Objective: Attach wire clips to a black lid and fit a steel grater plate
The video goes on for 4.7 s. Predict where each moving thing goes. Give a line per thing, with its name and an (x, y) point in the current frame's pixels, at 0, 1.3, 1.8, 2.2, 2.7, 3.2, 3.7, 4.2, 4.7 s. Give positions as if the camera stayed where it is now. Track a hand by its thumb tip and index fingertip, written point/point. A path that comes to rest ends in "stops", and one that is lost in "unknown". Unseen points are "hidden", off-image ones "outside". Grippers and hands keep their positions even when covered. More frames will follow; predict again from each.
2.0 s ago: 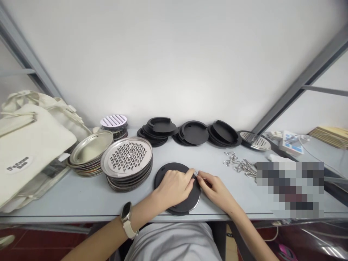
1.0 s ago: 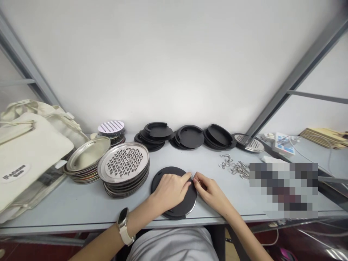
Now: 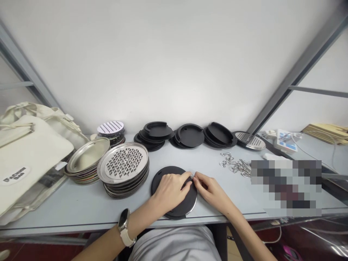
left hand: (190, 183)/(192, 175) (192, 181)/(193, 176) (187, 178)/(185, 179) (186, 179)/(185, 178) (190, 178)/(189, 178) (189, 179)/(186, 180) (188, 179)/(186, 174) (187, 185)/(182, 184) (188, 186)/(183, 184)
right hand: (194, 179)/(199, 188) (194, 178)/(201, 187) (197, 173)/(202, 183) (197, 174)/(196, 181) (196, 170)/(193, 173) (193, 169)/(194, 175) (194, 173)/(188, 171) (192, 178)/(190, 180) (191, 177)/(189, 178)

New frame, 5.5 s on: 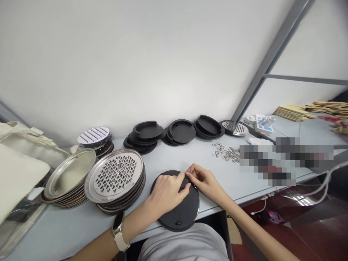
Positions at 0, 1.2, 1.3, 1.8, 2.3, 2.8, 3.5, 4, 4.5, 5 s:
right hand: (188, 173)/(189, 179) (192, 182)/(188, 178) stops

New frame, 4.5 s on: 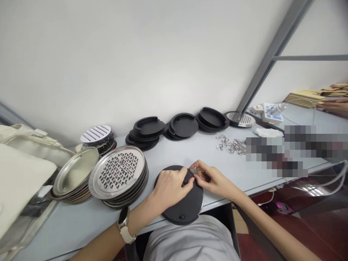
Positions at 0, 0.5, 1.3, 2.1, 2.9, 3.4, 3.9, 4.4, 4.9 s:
right hand: (195, 176)/(192, 171) (195, 176)/(191, 172) (195, 177)/(191, 172) (195, 171)/(191, 169) (197, 170)/(195, 171) (200, 171)/(200, 172) (199, 166)/(199, 169) (193, 168)/(193, 171) (194, 172)/(190, 173)

